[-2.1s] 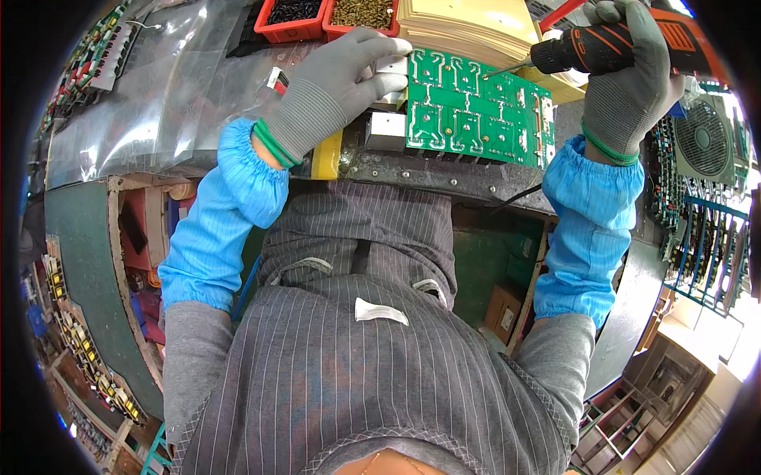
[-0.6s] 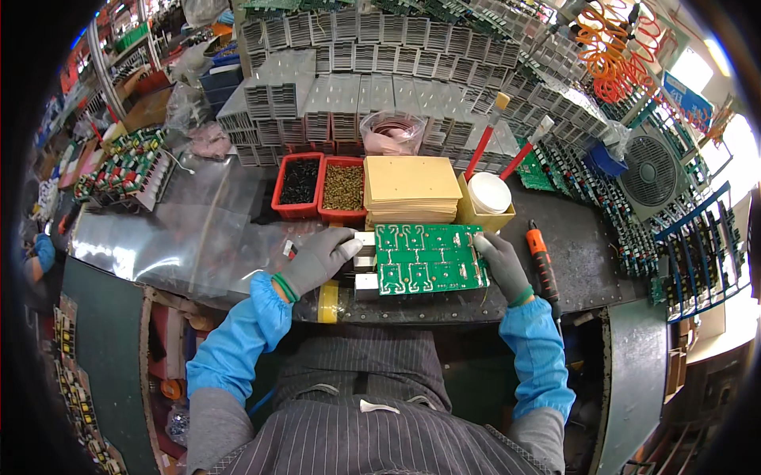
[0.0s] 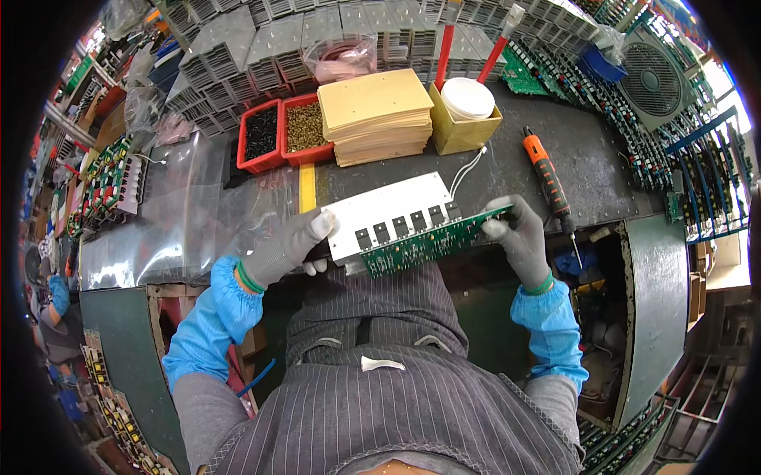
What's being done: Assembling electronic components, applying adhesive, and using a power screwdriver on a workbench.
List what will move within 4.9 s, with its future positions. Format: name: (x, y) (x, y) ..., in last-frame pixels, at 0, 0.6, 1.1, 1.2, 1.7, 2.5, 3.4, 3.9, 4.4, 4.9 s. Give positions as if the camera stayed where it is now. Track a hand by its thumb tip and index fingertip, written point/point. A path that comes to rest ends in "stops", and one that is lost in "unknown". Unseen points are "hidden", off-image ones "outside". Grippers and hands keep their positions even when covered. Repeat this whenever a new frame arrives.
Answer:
green circuit board with aluminium heat sinks: (404, 226) (400, 195) (401, 211) stops
red-handled brush with white paste: (497, 50) (497, 50) (595, 100) (562, 127) (481, 188) (475, 203) (552, 196) (489, 191) (505, 196) (501, 201)
left hand: (332, 210)/(342, 233) (338, 196)/(335, 178) (349, 227)/(338, 182) (351, 226)/(339, 180) (358, 233)/(344, 182) stops
right hand: (486, 223)/(490, 211) (489, 84)/(491, 50) (579, 67)/(550, 58) (564, 100)/(521, 91) (447, 178)/(431, 177) (440, 188)/(431, 182) (531, 176)/(520, 168) (449, 177)/(444, 172) (465, 181)/(458, 176) (467, 184)/(456, 178)

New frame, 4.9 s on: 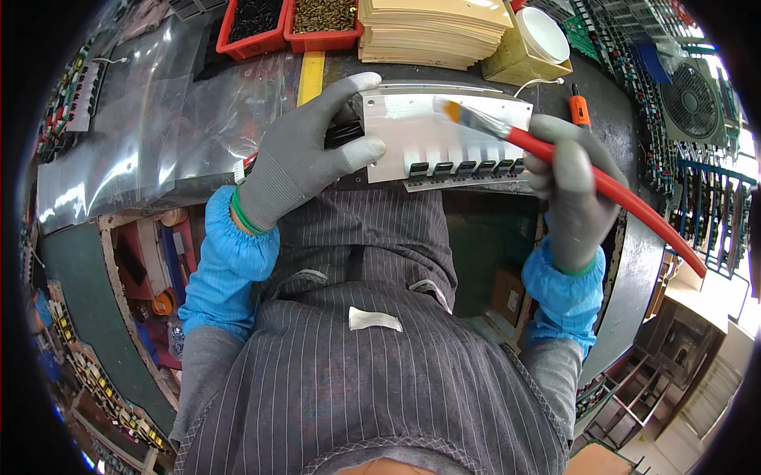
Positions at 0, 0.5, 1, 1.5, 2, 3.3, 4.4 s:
green circuit board with aluminium heat sinks: (447, 138) (447, 138) (446, 137) (441, 162) (435, 167) (462, 136) (462, 137)
red-handled brush with white paste: (577, 170) (591, 174) (620, 182) (587, 191) (513, 191) (617, 78) (572, 119)
left hand: (381, 149)/(368, 81) (380, 147)/(364, 80) (380, 146)/(360, 82) (383, 211)/(352, 89) (379, 219)/(365, 103) (420, 189)/(376, 92) (411, 193)/(376, 92)
right hand: (561, 143)/(536, 124) (575, 148)/(553, 131) (610, 157)/(592, 139) (553, 164)/(553, 130) (486, 163)/(502, 125) (580, 50)/(570, 44) (562, 84)/(563, 67)

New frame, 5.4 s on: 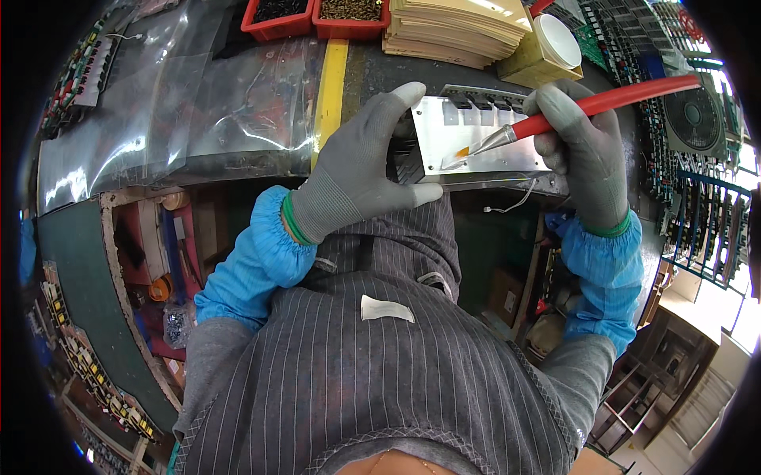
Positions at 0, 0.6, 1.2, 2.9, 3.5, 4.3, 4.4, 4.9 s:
red-handled brush with white paste: (571, 113) (575, 114) (608, 128) (630, 133) (650, 150) (601, 26) (600, 25) hidden
left hand: (429, 192)/(421, 87) (427, 191)/(421, 88) (423, 191)/(423, 85) (421, 189)/(412, 86) (423, 189)/(413, 85) (421, 189)/(403, 91) (424, 193)/(410, 89) (436, 192)/(427, 92)
right hand: (543, 89)/(530, 112) (534, 118)/(530, 105) (577, 126)/(570, 123) (607, 119)/(602, 114) (643, 133)/(624, 113) (608, 24)/(602, 11) (595, 36)/(589, 26) outside

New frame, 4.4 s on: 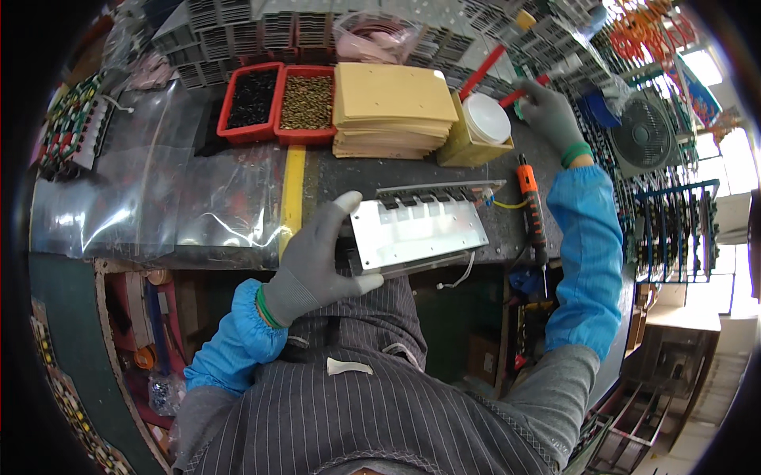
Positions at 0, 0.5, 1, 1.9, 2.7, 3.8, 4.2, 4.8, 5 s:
green circuit board with aluminium heat sinks: (421, 230) (434, 228) (438, 225) (437, 217) (431, 223) (420, 222) (423, 224) stops
pink insulating strip: hidden hidden hidden (389, 31) (381, 39) (419, 249) (433, 247) stops
left hand: (375, 280)/(355, 192) (385, 278)/(368, 194) (389, 280)/(369, 195) (385, 273)/(365, 188) (381, 269)/(365, 188) (384, 279)/(386, 245) (378, 282)/(382, 258) stops
right hand: (525, 100)/(519, 90) (399, 23)/(400, 16) (401, 24)/(404, 22) (397, 28)/(402, 26) (409, 17)/(397, 8) (443, 233)/(435, 233) (478, 236)/(466, 218) (482, 239)/(479, 210) (527, 228)/(528, 198)

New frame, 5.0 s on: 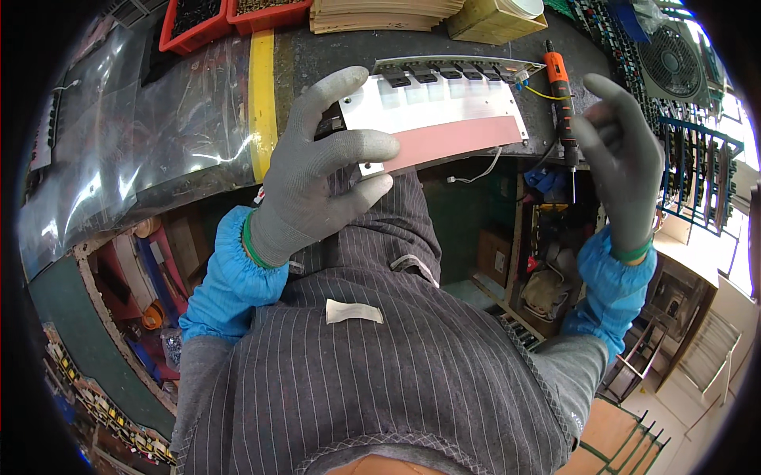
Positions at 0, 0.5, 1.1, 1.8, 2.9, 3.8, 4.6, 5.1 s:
green circuit board with aluminium heat sinks: (434, 115) (438, 110) (436, 110) (437, 105) (399, 76) (400, 83) stops
left hand: (380, 180)/(389, 149) (389, 174)/(394, 127) (388, 175)/(393, 138) (382, 173)/(342, 67) (339, 45)/(337, 3) unknown
right hand: (576, 124)/(579, 89) (423, 204)/(409, 163) (415, 206)/(400, 163) (505, 138)/(502, 99) (459, 51)/(445, 1) (500, 106)/(507, 83) (493, 116)/(490, 105) (494, 114)/(494, 105)

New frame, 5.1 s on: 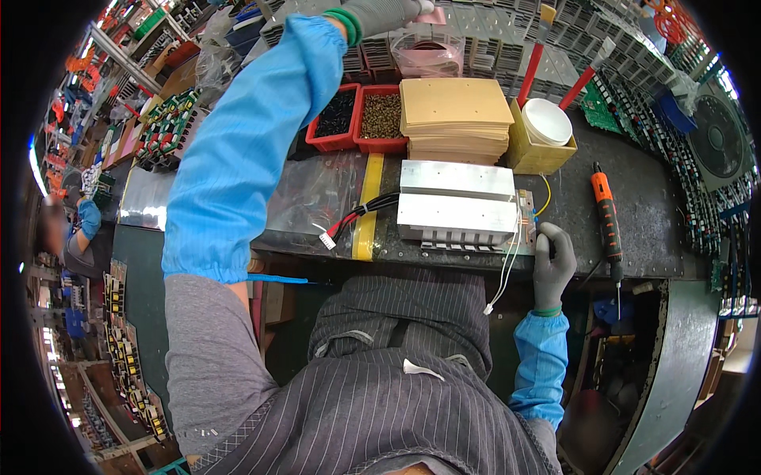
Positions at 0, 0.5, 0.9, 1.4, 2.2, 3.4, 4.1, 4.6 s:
green circuit board with aluminium heat sinks: (459, 204) (459, 204) (459, 204) (459, 204) (459, 204) (470, 192) (470, 193) (465, 202)
pink insulating strip: (432, 15) (482, 238) (455, 266) (453, 225) (463, 218) (464, 187) (465, 187) (457, 228)
left hand: (426, 5)/outside (470, 217)/(466, 202) (416, 267)/(426, 247) (417, 234)/(410, 217) (423, 214)/(406, 217) (421, 190)/(402, 165) (427, 189)/(408, 164) (417, 231)/(406, 201)
right hand: (545, 238)/(545, 229) (563, 253)/(475, 239) (498, 270)/(490, 266) (497, 234)/(502, 229) (497, 217)/(528, 208) (503, 192)/(523, 185) (504, 198)/(528, 183) (573, 254)/(578, 230)

